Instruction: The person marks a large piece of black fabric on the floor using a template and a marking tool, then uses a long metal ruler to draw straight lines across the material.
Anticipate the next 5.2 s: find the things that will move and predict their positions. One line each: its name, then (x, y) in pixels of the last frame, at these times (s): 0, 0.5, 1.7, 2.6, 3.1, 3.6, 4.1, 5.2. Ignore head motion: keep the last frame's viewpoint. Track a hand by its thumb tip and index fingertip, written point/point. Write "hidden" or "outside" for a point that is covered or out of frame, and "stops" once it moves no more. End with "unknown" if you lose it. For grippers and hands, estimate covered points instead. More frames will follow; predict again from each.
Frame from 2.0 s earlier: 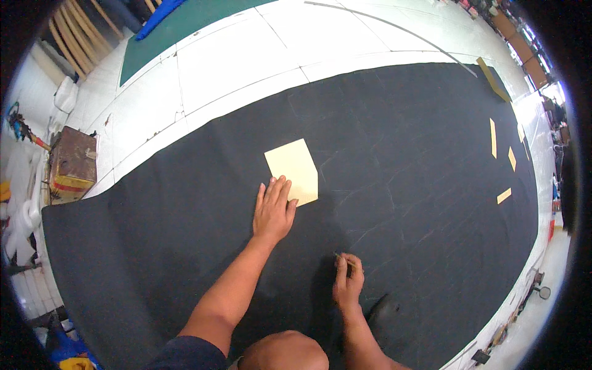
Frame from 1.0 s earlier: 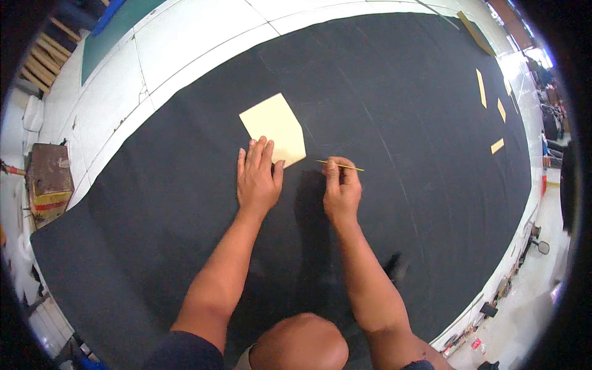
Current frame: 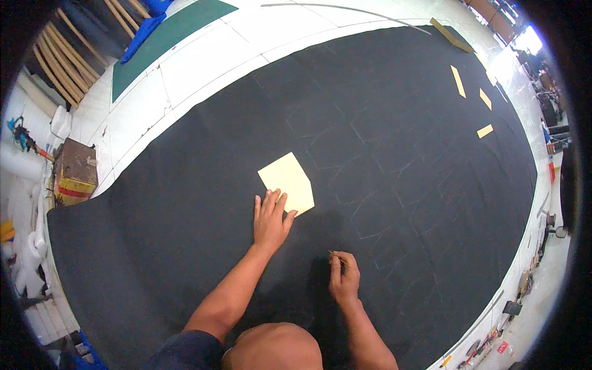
tan cardboard template with tapered end: (288, 183) (286, 177) (284, 179) (310, 227) (308, 228) (305, 228) (333, 276) (328, 273)
thin yellow marking pencil: (336, 255) (338, 258) (349, 222) (352, 271) (338, 260) (359, 272) (347, 305) (360, 308)
left hand: (294, 212)/(284, 195) (293, 204)/(283, 188) (291, 210)/(281, 193) (311, 259)/(306, 242) (309, 257)/(305, 241) (307, 260)/(303, 245) (327, 300)/(334, 284) (319, 289)/(326, 273)
right hand: (334, 259)/(334, 254) (337, 259)/(337, 255) (341, 222)/(341, 219) (347, 273)/(348, 268) (333, 260)/(336, 257) (352, 270)/(353, 266) (339, 304)/(349, 297) (355, 310)/(359, 304)

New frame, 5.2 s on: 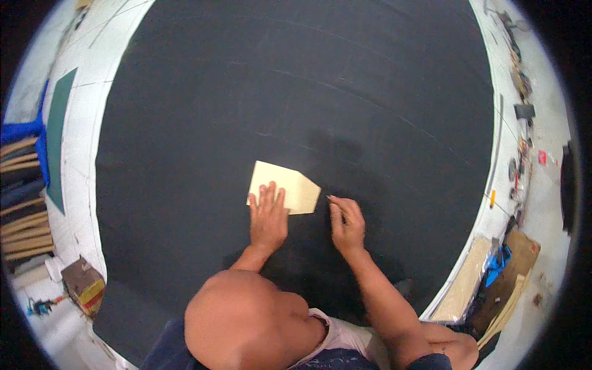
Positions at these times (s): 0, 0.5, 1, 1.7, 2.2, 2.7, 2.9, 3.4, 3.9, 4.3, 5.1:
tan cardboard template with tapered end: (283, 189) (286, 189) (324, 211) (343, 208) (344, 207) (346, 209) (347, 209) (346, 209) (388, 217) (407, 228) (392, 224)
thin yellow marking pencil: (336, 203) (327, 215) (354, 224) (364, 222) (365, 222) (388, 232) (376, 236) (368, 237) (383, 233) (459, 254) (422, 258)
left hand: (286, 211)/(281, 190) (285, 210)/(281, 190) (317, 241)/(317, 216) (334, 237)/(338, 214) (335, 237)/(339, 213) (331, 236)/(334, 212) (329, 237)/(333, 213) (326, 236)/(331, 213) (323, 242)/(335, 233) (332, 261)/(354, 246) (378, 258)/(383, 231)
right hand: (332, 208)/(332, 199) (321, 211)/(321, 204) (343, 225)/(346, 214) (351, 220)/(358, 209) (354, 219)/(359, 209) (385, 228)/(382, 220) (374, 232)/(375, 225) (366, 232)/(369, 224) (373, 233)/(381, 223) (450, 256)/(452, 244) (421, 254)/(424, 244)

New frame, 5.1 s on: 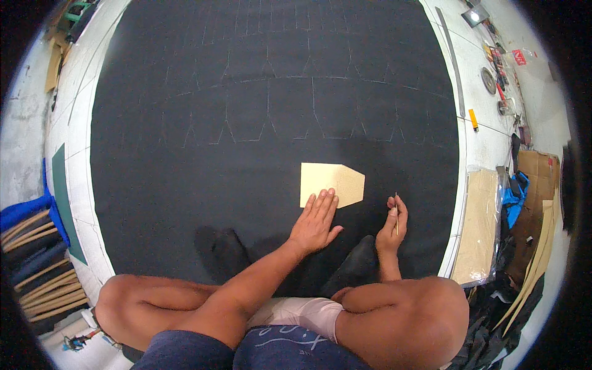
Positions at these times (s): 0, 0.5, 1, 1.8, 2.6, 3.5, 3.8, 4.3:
tan cardboard template with tapered end: (331, 185) (330, 186) (329, 186) (393, 191) (389, 190) (401, 191) (437, 188) (436, 186)
thin yellow marking pencil: (397, 215) (379, 203) (369, 203) (404, 216) (427, 209) (388, 216) (431, 208) (428, 209)
left hand: (341, 227)/(335, 196) (339, 228)/(332, 196) (335, 230)/(329, 198) (387, 229)/(391, 204) (382, 230)/(383, 202) (363, 219)/(374, 195) (345, 205)/(353, 192) (347, 207)/(354, 195)
right hand: (393, 210)/(394, 197) (374, 200)/(375, 195) (365, 200)/(367, 194) (397, 214)/(398, 204) (425, 205)/(424, 199) (381, 215)/(391, 206) (419, 205)/(427, 200) (417, 207)/(424, 204)

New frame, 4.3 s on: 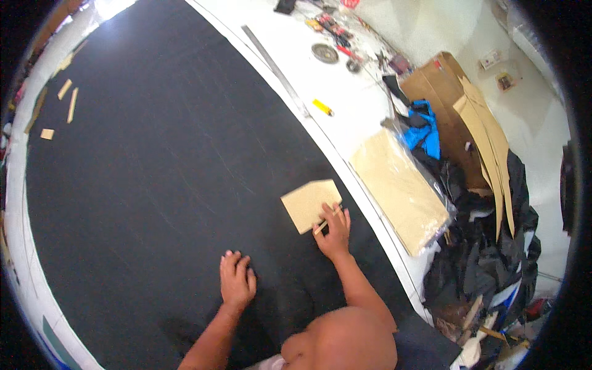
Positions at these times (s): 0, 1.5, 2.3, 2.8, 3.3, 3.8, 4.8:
tan cardboard template with tapered end: (311, 203) (307, 201) (307, 201) (307, 201) (307, 201) (277, 244) outside
thin yellow marking pencil: (327, 220) (234, 115) (227, 102) (190, 94) (245, 110) (290, 234) (336, 350)
left hand: (249, 271)/(247, 259) (269, 279)/(257, 266) (269, 282)/(257, 267) (268, 282)/(257, 267) (269, 276)/(256, 263) (268, 259)/(252, 242) outside
right hand: (315, 227)/(321, 219) (216, 127)/(222, 112) (206, 115)/(214, 98) (158, 117)/(165, 89) (220, 121)/(231, 99) (285, 232)/(286, 213) (326, 354)/(342, 346)

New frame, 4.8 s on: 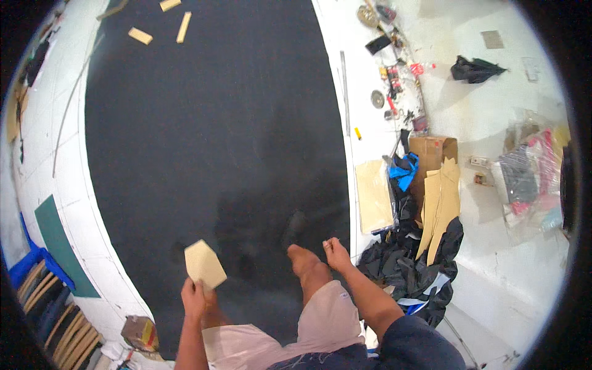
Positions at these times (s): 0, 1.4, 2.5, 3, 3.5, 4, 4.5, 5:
tan cardboard template with tapered end: (204, 265) (46, 227) (59, 247) (126, 229) (131, 219) (124, 210) stops
thin yellow marking pencil: (329, 243) hidden hidden hidden (134, 235) (122, 223) stops
left hand: (202, 279)/(202, 277) (38, 234)/(42, 234) (39, 224)/(43, 219) (95, 189)/(99, 184) (112, 191)/(118, 187) (112, 192)/(117, 191) (115, 201)/(120, 201) (114, 201)/(120, 200)
right hand: (327, 242)/(331, 244) (65, 251)/(71, 253) (56, 261)/(58, 260) (122, 239)/(126, 239) (130, 229)/(137, 231) (118, 217)/(124, 216) stops

